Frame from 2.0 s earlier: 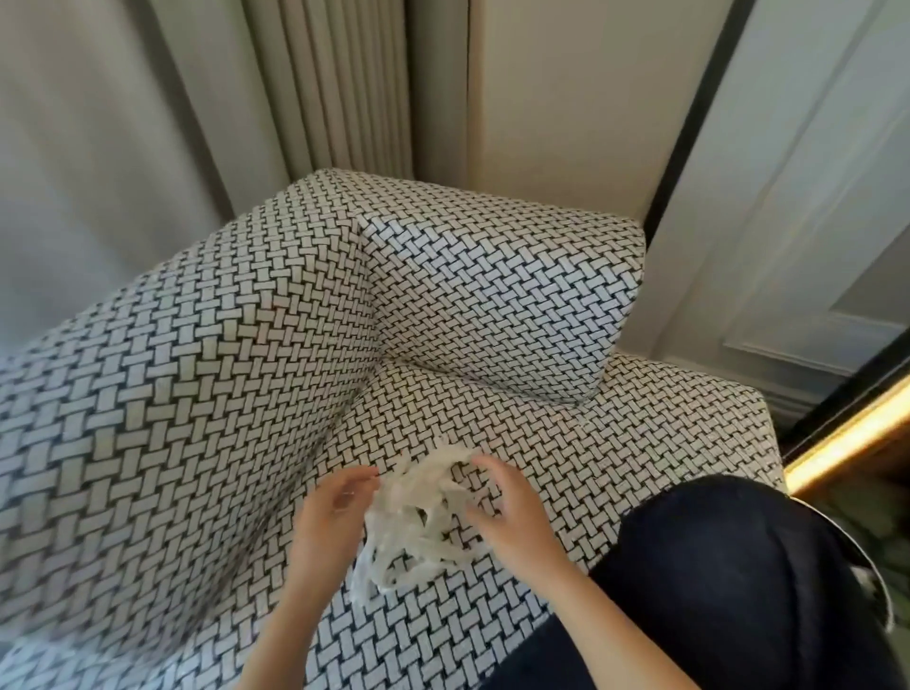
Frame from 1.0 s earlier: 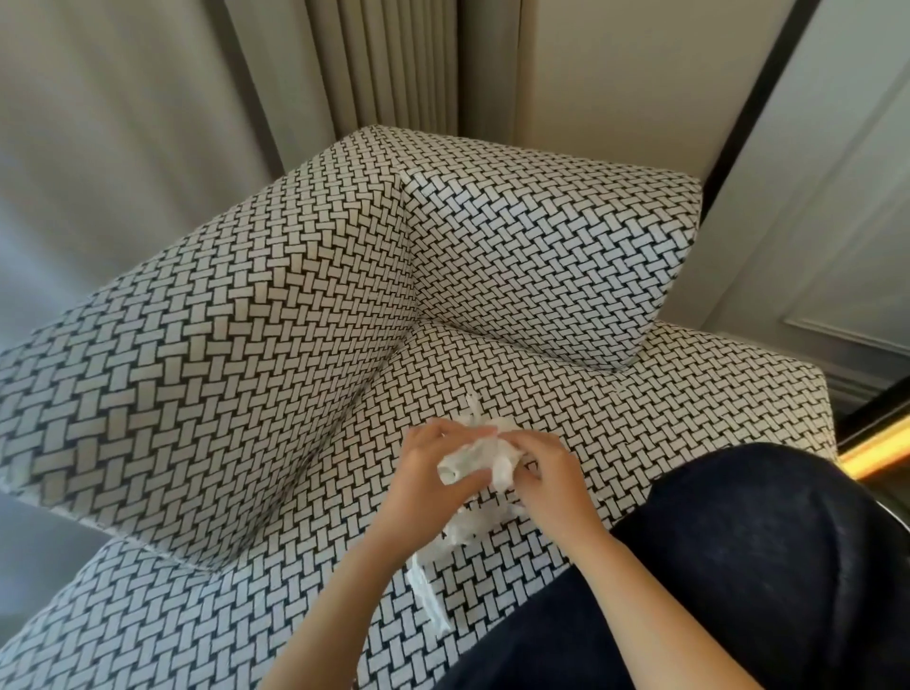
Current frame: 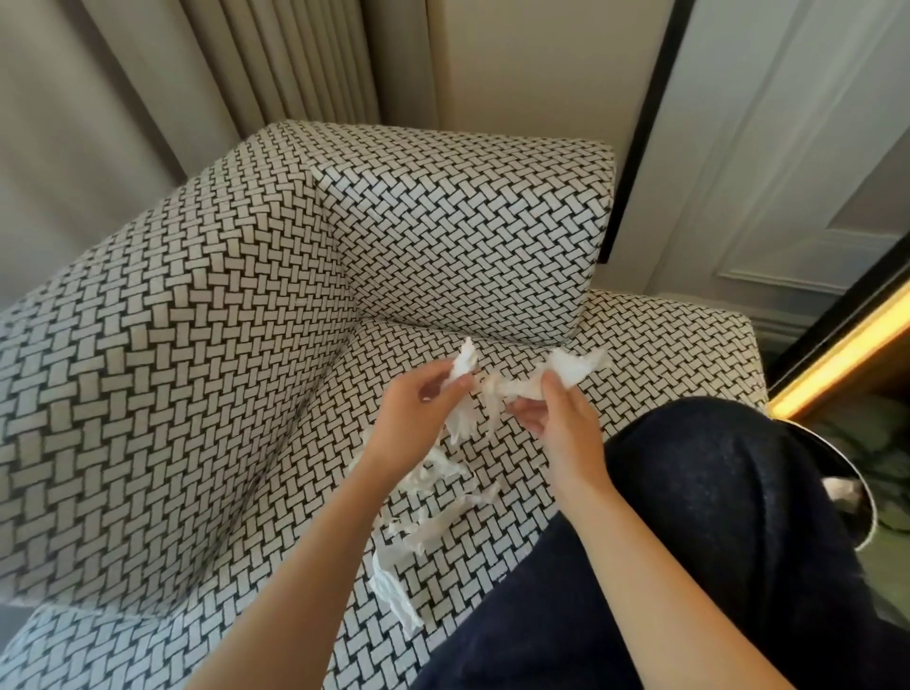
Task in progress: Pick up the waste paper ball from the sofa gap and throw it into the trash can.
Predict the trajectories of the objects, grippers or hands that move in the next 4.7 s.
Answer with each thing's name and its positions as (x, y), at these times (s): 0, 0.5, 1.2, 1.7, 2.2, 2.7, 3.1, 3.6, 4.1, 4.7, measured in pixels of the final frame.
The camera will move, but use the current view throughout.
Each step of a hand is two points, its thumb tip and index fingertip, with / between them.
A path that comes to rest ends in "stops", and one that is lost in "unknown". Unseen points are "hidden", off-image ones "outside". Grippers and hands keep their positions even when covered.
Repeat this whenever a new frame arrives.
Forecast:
torn white tissue bunch: (512, 386) (722, 299) outside (853, 462) hidden hidden hidden hidden hidden hidden
long white tissue strip: (415, 543) (415, 543) (415, 543) (415, 543) (415, 543) (415, 543) (415, 543) (426, 557) (434, 506) (492, 435)
left hand: (470, 379)/(480, 387) (667, 284)/(681, 290) (896, 389)/(897, 402) (873, 414)/(833, 426) (909, 359)/(882, 361) (602, 275)/(621, 274) (354, 404)/(368, 392) (322, 491)/(332, 480) (359, 479)/(347, 443) (374, 467)/(374, 448)
right hand: (543, 372)/(520, 378) (756, 288)/(733, 288) outside (885, 416)/(854, 422) outside/(900, 365) (709, 265)/(682, 267) (479, 382)/(466, 382) (376, 587)/(407, 504) (413, 518)/(403, 511) (481, 438)/(479, 430)

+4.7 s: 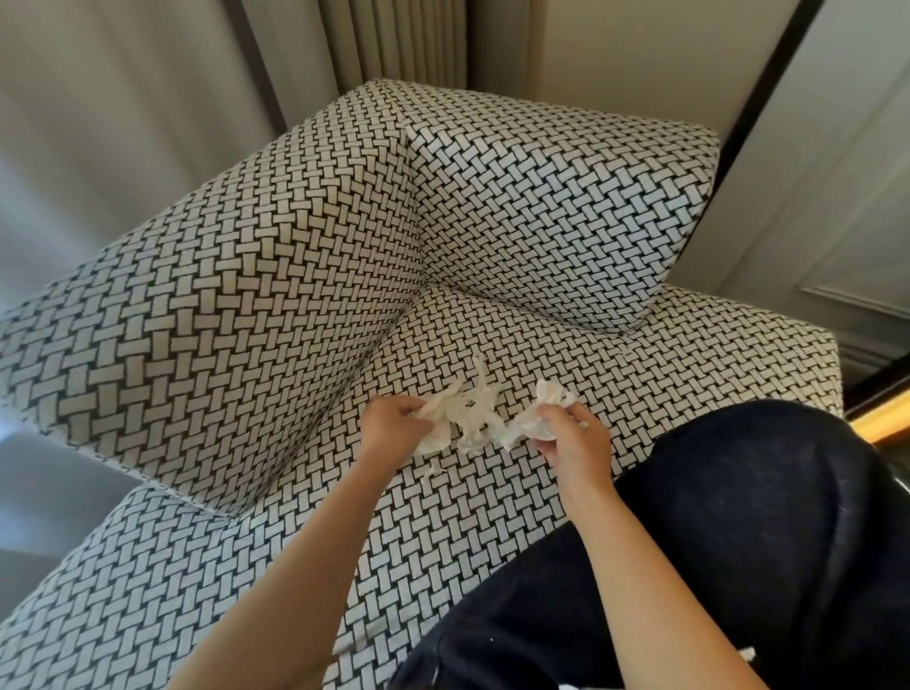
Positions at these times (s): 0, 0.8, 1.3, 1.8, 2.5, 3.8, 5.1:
long white tissue strip: (539, 413) (540, 412) (552, 398) (762, 330) outside hidden hidden
shredded white tissue piece: (452, 401) (450, 404) (463, 375) (698, 275) outside hidden hidden
small white tissue wad: (432, 432) (427, 451) (427, 451) (427, 451) hidden hidden (429, 446)
left hand: (428, 421)/(429, 404) (424, 398)/(425, 380) (448, 359)/(449, 347) (668, 267)/(679, 253) outside (886, 297)/(892, 295) (438, 462)/(444, 410)
right hand: (537, 409)/(537, 400) (541, 409)/(542, 403) (561, 390)/(558, 382) (817, 307)/(811, 295) outside outside (485, 452)/(467, 421)

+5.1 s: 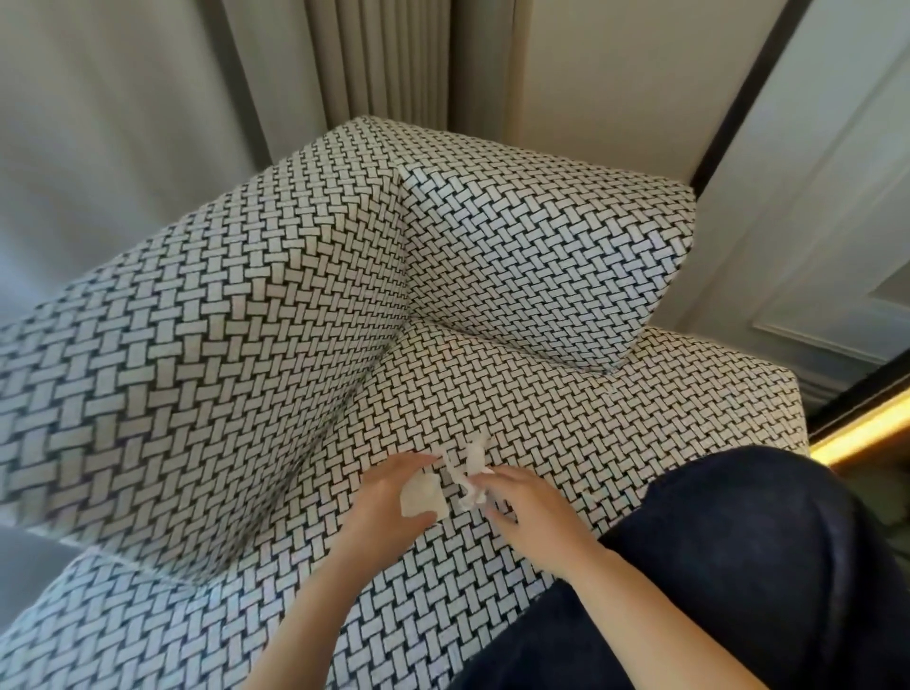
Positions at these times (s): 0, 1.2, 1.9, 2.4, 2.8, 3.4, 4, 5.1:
small white tissue wad: (422, 495) (819, 398) hidden hidden hidden hidden hidden hidden
ragged white tissue piece: (473, 474) outside hidden hidden hidden hidden hidden hidden
tiny white tissue scrap: hidden hidden hidden hidden hidden (439, 506) hidden (474, 515)
left hand: (432, 512)/(438, 456) (831, 383)/(830, 368) (908, 472)/(882, 465) outside (781, 354)/(782, 352) (436, 469)/(438, 432) (394, 549)/(397, 495) (459, 526)/(470, 495)
right hand: (482, 501)/(462, 467) outside (898, 528)/outside outside (882, 383)/(865, 368) (482, 476)/(467, 440) (463, 574)/(436, 532) (477, 513)/(473, 516)

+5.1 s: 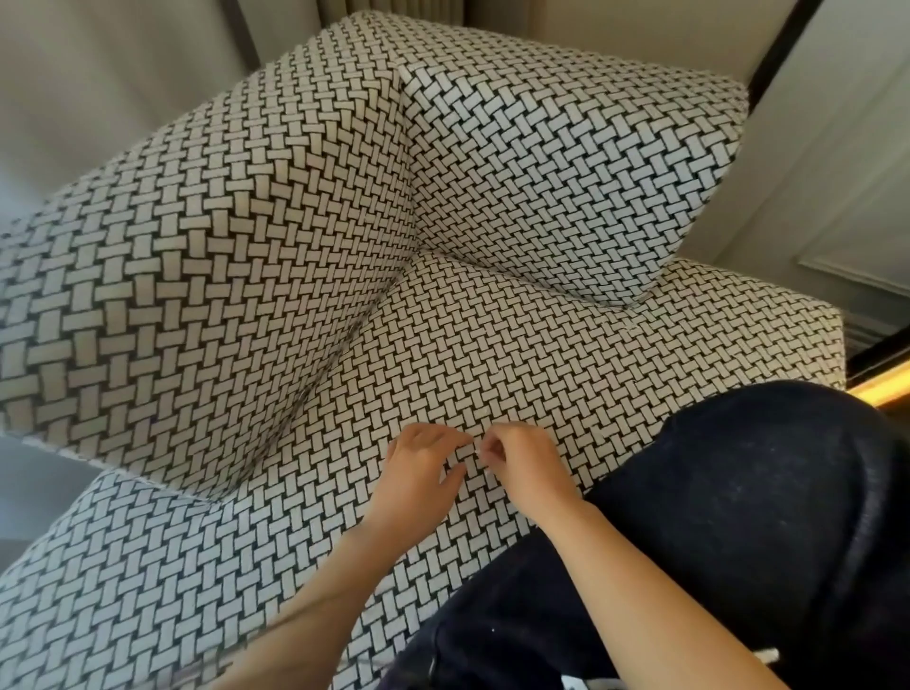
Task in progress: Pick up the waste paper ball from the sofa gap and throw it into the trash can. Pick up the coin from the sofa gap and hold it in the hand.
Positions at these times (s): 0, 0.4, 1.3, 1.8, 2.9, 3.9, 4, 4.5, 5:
tiny white tissue scrap: (478, 447) (600, 367) outside hidden hidden hidden hidden hidden hidden
left hand: (462, 457)/(474, 427) (586, 365)/(604, 353) outside (907, 332)/outside (351, 470)/(359, 422) (354, 489)/(356, 453) (355, 487)/(357, 452) (353, 480)/(365, 427) (405, 376)/(391, 333)
right hand: (481, 445)/(477, 448) (597, 355)/(595, 355) outside outside (435, 375)/(424, 370) (296, 412)/(292, 394) (292, 410)/(290, 403) (434, 352)/(422, 335) (458, 352)/(442, 328)

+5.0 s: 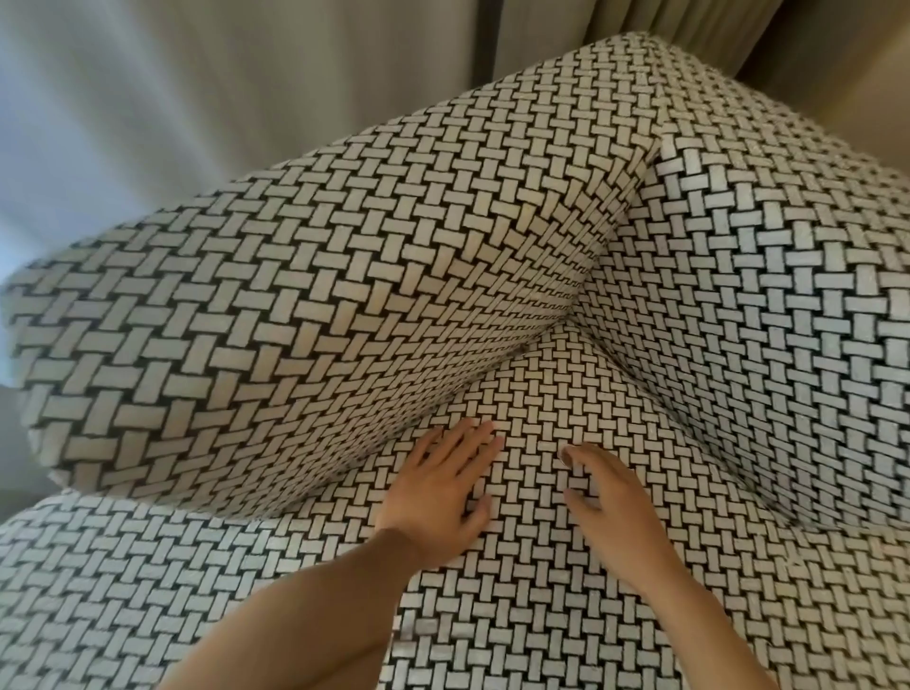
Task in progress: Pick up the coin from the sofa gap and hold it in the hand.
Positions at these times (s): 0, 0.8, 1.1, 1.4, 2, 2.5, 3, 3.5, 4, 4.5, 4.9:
metal coin: hidden hidden hidden hidden hidden hidden (551, 369) (586, 424) stops
left hand: (493, 487)/(500, 427) (491, 501)/(486, 450) (489, 489)/(489, 435) (486, 492)/(483, 444) (487, 496)/(493, 433) stops
right hand: (564, 486)/(556, 444) (456, 402)/(449, 374) (456, 402)/(447, 374) (459, 408)/(449, 380) (530, 461)/(528, 435) (510, 384)/(505, 347) (524, 397)/(537, 362) (563, 452)/(571, 415) (577, 387)/(581, 367) (576, 354)/(605, 339) (577, 344)/(602, 342)

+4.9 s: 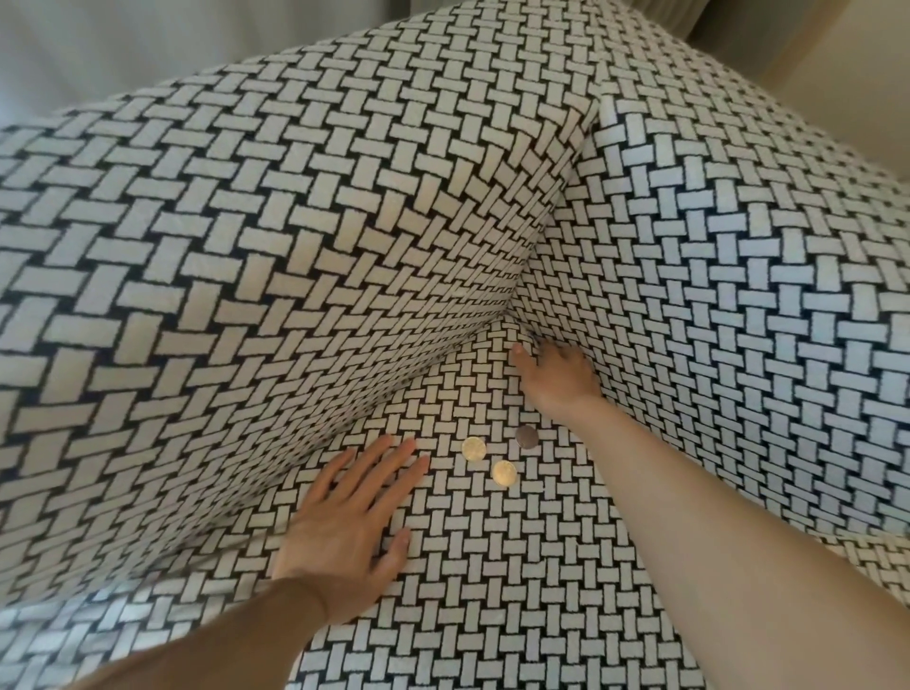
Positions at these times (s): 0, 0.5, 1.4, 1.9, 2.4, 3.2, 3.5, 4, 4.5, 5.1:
metal coin: hidden hidden hidden hidden hidden hidden (531, 412) (526, 487) stops
right hand: (516, 342)/(544, 338) (519, 388)/(539, 356) (511, 382)/(537, 354) (530, 370)/(563, 356) (528, 353)/(568, 357) (544, 394)/(551, 362) (523, 442)/(525, 402) (524, 514)/(522, 454) (641, 484)/(673, 452) (626, 465)/(679, 462)

